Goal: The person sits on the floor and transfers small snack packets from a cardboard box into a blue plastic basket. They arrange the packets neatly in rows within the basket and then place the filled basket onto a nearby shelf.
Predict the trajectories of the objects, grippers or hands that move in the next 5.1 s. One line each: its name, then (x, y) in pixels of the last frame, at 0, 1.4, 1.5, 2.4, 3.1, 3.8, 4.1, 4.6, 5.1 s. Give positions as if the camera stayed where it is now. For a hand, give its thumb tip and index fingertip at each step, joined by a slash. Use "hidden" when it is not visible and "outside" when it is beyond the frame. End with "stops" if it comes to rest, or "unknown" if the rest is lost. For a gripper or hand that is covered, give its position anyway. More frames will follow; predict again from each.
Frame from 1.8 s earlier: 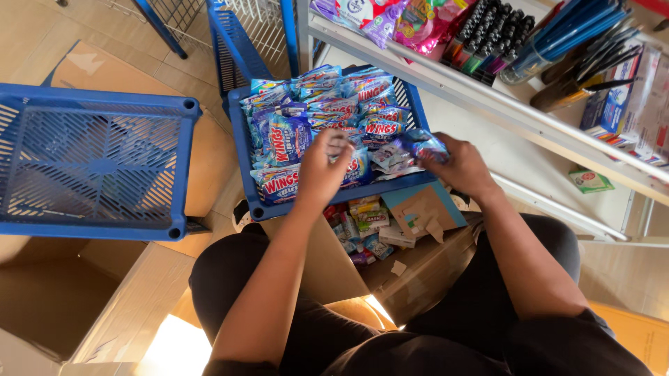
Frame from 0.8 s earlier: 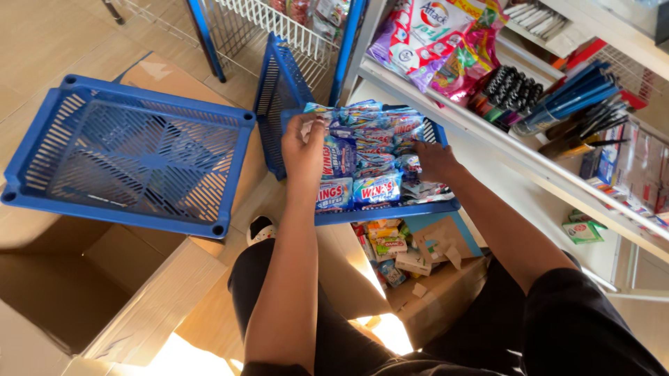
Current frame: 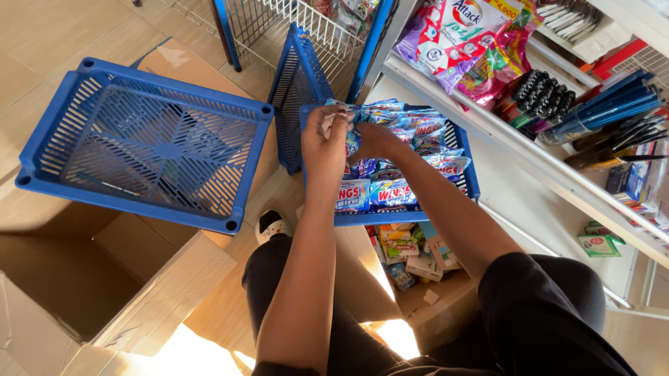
blue Wings packet: (444, 167) (504, 198) (507, 213) (535, 194) (479, 235) (481, 213) hidden hidden hidden
bunch of blue and purple Wings packets: (348, 138) (442, 191) (438, 192) (444, 184) (450, 177) (465, 203) (472, 210) (471, 226) (470, 205)
left hand: (341, 116)/(344, 112) (418, 177)/(414, 182) (416, 175)/(411, 180) (418, 178)/(416, 181) (430, 186)/(411, 159) (427, 187)/(429, 183) (454, 228)/(446, 193) (453, 225)/(438, 199) (455, 212)/(425, 189)
right hand: (348, 169)/(356, 133) (489, 203)/(485, 191) (488, 217)/(483, 202) (500, 205)/(514, 195) (456, 243)/(457, 230) (468, 210)/(474, 187) (456, 215)/(474, 192) (461, 233)/(451, 194) (450, 217)/(473, 190)

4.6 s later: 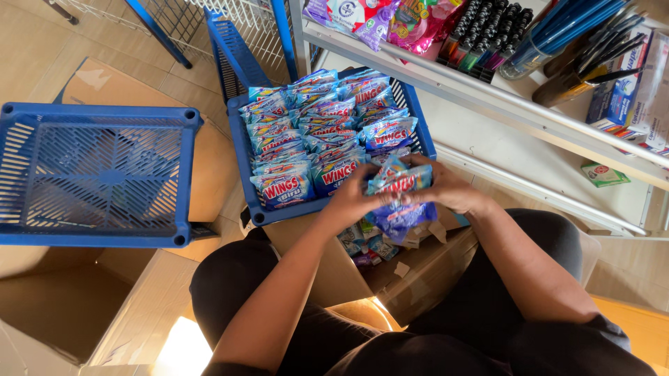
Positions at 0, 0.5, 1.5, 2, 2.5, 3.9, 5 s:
bunch of blue and purple Wings packets: (400, 195) (395, 173) (385, 164) (381, 175) (393, 189) (372, 112) (382, 101)
left hand: (395, 195)/(383, 169) (396, 181)/(370, 160) (369, 177)/(364, 159) (382, 176)/(367, 159) (400, 199)/(387, 173) (411, 142)/(382, 117) (366, 140)/(334, 111)
right hand: (405, 201)/(396, 161) (394, 186)/(411, 153) (394, 178)/(393, 154) (382, 189)/(403, 142) (392, 220)/(394, 174) (380, 117)/(373, 99) (532, 276)/(506, 243)

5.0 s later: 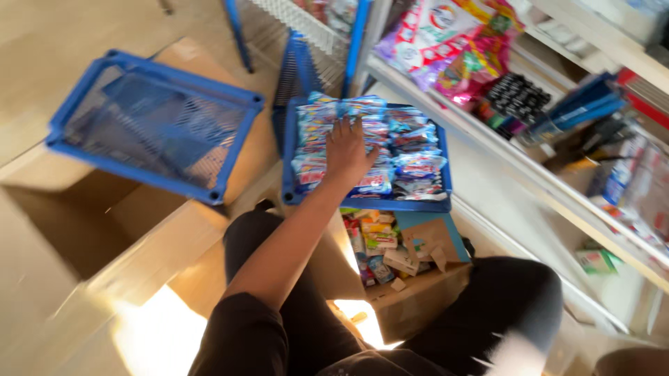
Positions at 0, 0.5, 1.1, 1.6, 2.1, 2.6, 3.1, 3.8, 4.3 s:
blue Wings packet: hidden hidden hidden hidden hidden hidden hidden (393, 175) (395, 197)
left hand: (377, 150)/(358, 118) (288, 134)/(271, 127) (317, 144)/(301, 134) (324, 187)/(341, 159) (327, 194)/(344, 147) (319, 181)/(341, 148) (332, 191)/(346, 144) (384, 178)/(376, 186) (388, 199)/(382, 199)
right hand: (492, 257)/(477, 227) (456, 305)/(446, 284) (439, 311)/(430, 288) (390, 227)/(388, 209) (370, 213)/(371, 205) (337, 198)/(335, 183) (342, 237)/(346, 230) (427, 181)/(426, 176) (407, 200)/(403, 190)

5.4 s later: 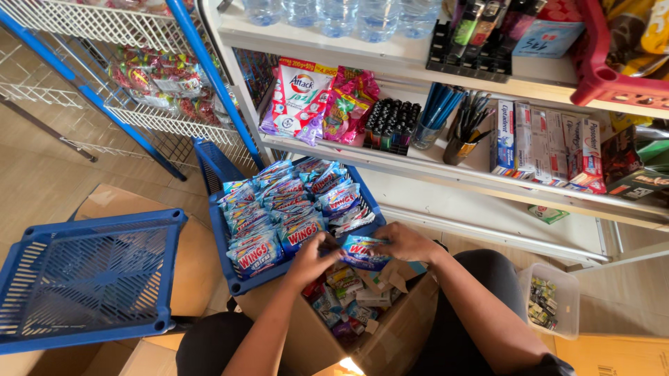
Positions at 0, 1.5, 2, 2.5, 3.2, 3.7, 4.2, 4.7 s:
blue Wings packet: (365, 252) (387, 195) (384, 192) (384, 204) (368, 205) (363, 207) (356, 201) (343, 216)
left hand: (345, 252)/(335, 248) (350, 248)/(341, 221) (339, 218)/(340, 215) (345, 215)/(336, 219) (358, 234)/(338, 212) (352, 232)/(340, 214) (353, 238)/(339, 221) (351, 277)/(330, 235)
right hand: (371, 254)/(374, 248) (395, 201)/(397, 195) (394, 199)/(396, 194) (392, 210)/(394, 205) (379, 212)/(378, 205) (373, 215)/(371, 208) (375, 209)/(374, 202) (367, 215)/(357, 204)

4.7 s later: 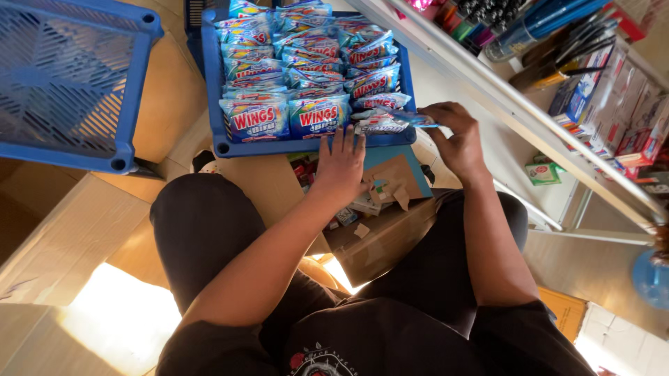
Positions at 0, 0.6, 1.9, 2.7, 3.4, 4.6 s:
blue plastic basket of Wings packets: (308, 78) (308, 78) (308, 78) (316, 91) (319, 124) (320, 137)
blue Wings packet: (397, 118) (374, 119) (377, 116) (377, 116) hidden hidden
left hand: (368, 188)/(360, 134) (376, 181)/(366, 129) (284, 90)/(261, 63) (223, 106)/(208, 116) (223, 117)/(208, 128) (223, 118)/(212, 133)
right hand: (426, 127)/(422, 108) (385, 120)/(374, 108) (422, 105)/(422, 100) (411, 108)/(408, 112) (404, 145)/(402, 156) (396, 147)/(404, 149)

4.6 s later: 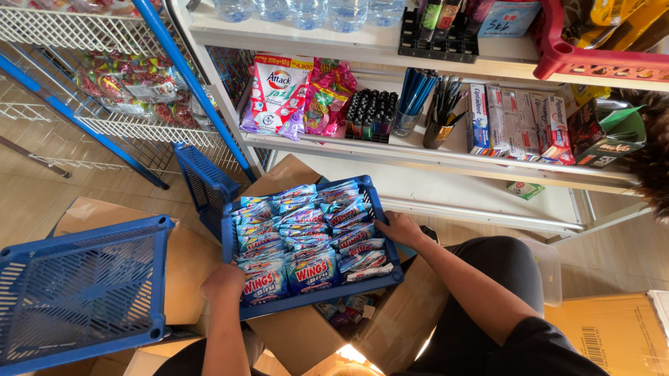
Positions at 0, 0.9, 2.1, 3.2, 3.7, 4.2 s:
blue plastic basket of Wings packets: (310, 243) (308, 241) outside (516, 253) (456, 232) (461, 233)
left hand: (232, 262)/(229, 276) (229, 236)/(221, 249) (509, 233)/(495, 237) (448, 207)/(433, 216) (402, 199)/(390, 208) (406, 200)/(398, 203)
right hand: (375, 223)/(386, 221) (395, 230)/(393, 228) outside (589, 274)/(583, 274) (525, 210)/(527, 208) (545, 201)/(547, 203)

